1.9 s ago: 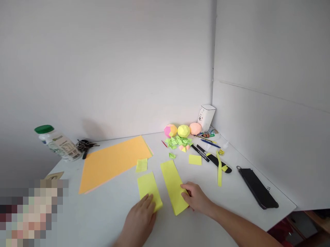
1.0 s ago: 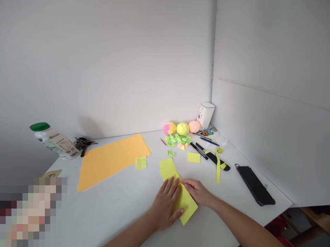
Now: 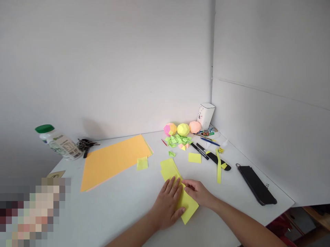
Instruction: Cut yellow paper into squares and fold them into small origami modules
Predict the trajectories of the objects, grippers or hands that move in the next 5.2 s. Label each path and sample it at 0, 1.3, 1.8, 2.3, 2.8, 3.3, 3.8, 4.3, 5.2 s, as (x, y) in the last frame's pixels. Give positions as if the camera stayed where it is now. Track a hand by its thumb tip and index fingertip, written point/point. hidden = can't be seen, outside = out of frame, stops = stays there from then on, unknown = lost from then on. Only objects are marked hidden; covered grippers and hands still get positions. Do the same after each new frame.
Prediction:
wide yellow paper strip: (184, 202) (169, 197) (158, 186) (158, 193) (153, 193) stops
creased yellow paper strip: (172, 176) (181, 184) (189, 179) stops
left hand: (184, 211)/(185, 185) (179, 203)/(176, 180) (165, 184)/(164, 172) (161, 196)/(162, 179) (161, 196)/(162, 180) unknown
right hand: (185, 187)/(180, 186) (186, 186)/(183, 187) (195, 181)/(190, 177) stops

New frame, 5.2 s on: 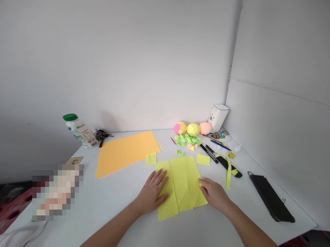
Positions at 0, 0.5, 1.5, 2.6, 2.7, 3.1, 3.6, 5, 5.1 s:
wide yellow paper strip: (167, 190) (166, 191) (160, 203) (160, 203) (160, 203) (160, 203) (160, 203) (149, 198) (150, 198)
creased yellow paper strip: (181, 185) (181, 185) (174, 181) (173, 190) (173, 190) (173, 190) (173, 190) (168, 192) (168, 191)
creased yellow paper strip: (195, 181) (195, 182) (192, 181) (185, 177) (185, 177) (185, 177) (185, 177) (185, 187) (185, 187)
yellow paper strip with center fold: (203, 160) (203, 160) (204, 162) (209, 193) (207, 192) (216, 204) (212, 186) (200, 181) (200, 181)
left hand: (167, 194)/(169, 179) (166, 193)/(170, 178) (192, 209)/(196, 187) (210, 189)/(205, 183) (204, 186)/(197, 175) (205, 200)/(202, 192) (213, 202)/(210, 205) (163, 200)/(166, 177) (162, 200)/(165, 177)
right hand: (203, 186)/(197, 181) (203, 186)/(196, 182) (207, 168)/(203, 168) (214, 178)/(210, 180) (213, 178)/(212, 182) (212, 175)/(199, 185) (205, 160)/(205, 157) (186, 184)/(184, 169) (186, 184)/(185, 168)

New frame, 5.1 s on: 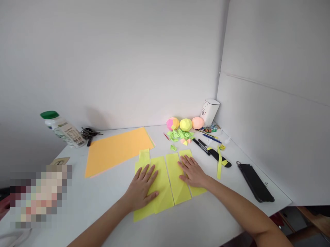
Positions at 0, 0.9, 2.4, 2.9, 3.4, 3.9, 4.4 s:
wide yellow paper strip: (143, 191) (140, 183) (140, 183) (140, 183) (140, 183) (140, 183) (140, 193)
thin yellow paper strip: (220, 164) (220, 164) (184, 177) stops
left hand: (157, 193)/(159, 171) (179, 189)/(178, 168) (179, 190)/(179, 170) (189, 190)/(187, 170) (187, 193)/(186, 169) (187, 196)/(184, 168) (155, 177)/(158, 166)
right hand: (179, 176)/(178, 162) (184, 173)/(182, 160) (182, 166)/(179, 167) (187, 166)/(184, 157) (184, 166)/(181, 158) (184, 167)/(180, 159) (186, 169)/(182, 161)

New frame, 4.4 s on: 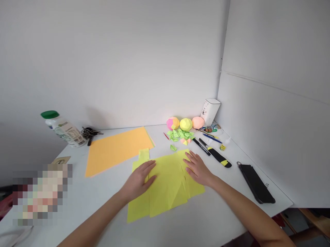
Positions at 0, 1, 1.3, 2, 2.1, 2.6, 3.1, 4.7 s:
left hand: (155, 177)/(158, 165) (124, 186)/(118, 168) (83, 177)/(88, 159) (97, 176)/(100, 160) (111, 170)/(110, 157) (114, 162)/(115, 165) (114, 158)/(113, 164) (115, 161)/(104, 155)
right hand: (186, 169)/(182, 161) (193, 166)/(193, 154) (223, 151)/(222, 140) (223, 151)/(219, 140) (216, 150)/(211, 142) (146, 142)/(148, 141) (147, 137)/(149, 138) (143, 134)/(145, 135)

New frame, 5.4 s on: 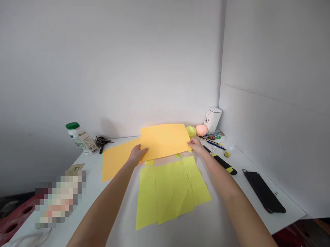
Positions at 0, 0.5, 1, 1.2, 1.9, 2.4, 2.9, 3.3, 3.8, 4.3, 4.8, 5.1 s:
yellow paper strip with center fold: (197, 180) (197, 180) (197, 180) (197, 180) (197, 180) (197, 180) (198, 181) (197, 181) (207, 180) (213, 180) (236, 179) (236, 179)
thin yellow paper strip: (189, 183) (189, 183) (189, 183) (189, 183) (189, 183) (189, 183) (190, 182) (191, 181) (193, 180) (195, 180) (220, 179) (225, 182)
left hand: (147, 146)/(145, 145) (143, 153)/(144, 150) (143, 154)/(143, 153) stops
right hand: (186, 143)/(188, 143) (185, 148)/(188, 150) (186, 149)/(188, 150) (186, 149)/(188, 150) (186, 149)/(188, 150) (187, 147)/(186, 147) (187, 177)/(182, 167) (185, 180)/(181, 168) (196, 180)/(191, 167) (191, 186)/(185, 171) (210, 184)/(207, 169) (160, 210)/(155, 188)

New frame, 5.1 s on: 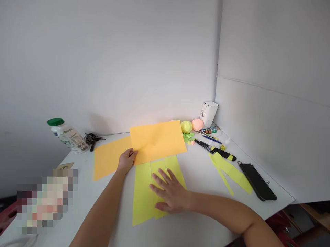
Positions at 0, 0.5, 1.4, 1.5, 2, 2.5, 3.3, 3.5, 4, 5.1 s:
yellow paper strip with center fold: (233, 172) (233, 172) (233, 172) (233, 172) (233, 172) (233, 172) (213, 168) (212, 166) stops
thin yellow paper strip: (223, 176) (223, 176) (223, 176) (223, 176) (223, 176) (223, 176) (201, 172) (199, 170) (198, 170) (193, 162)
right hand: (157, 206)/(151, 185) (152, 198)/(149, 181) (163, 195)/(161, 175) (166, 194)/(165, 174) (162, 206)/(158, 187) (161, 198)/(158, 181) (193, 171)/(193, 161) (195, 163)/(196, 153) (193, 167)/(192, 156) (188, 188)/(180, 178)

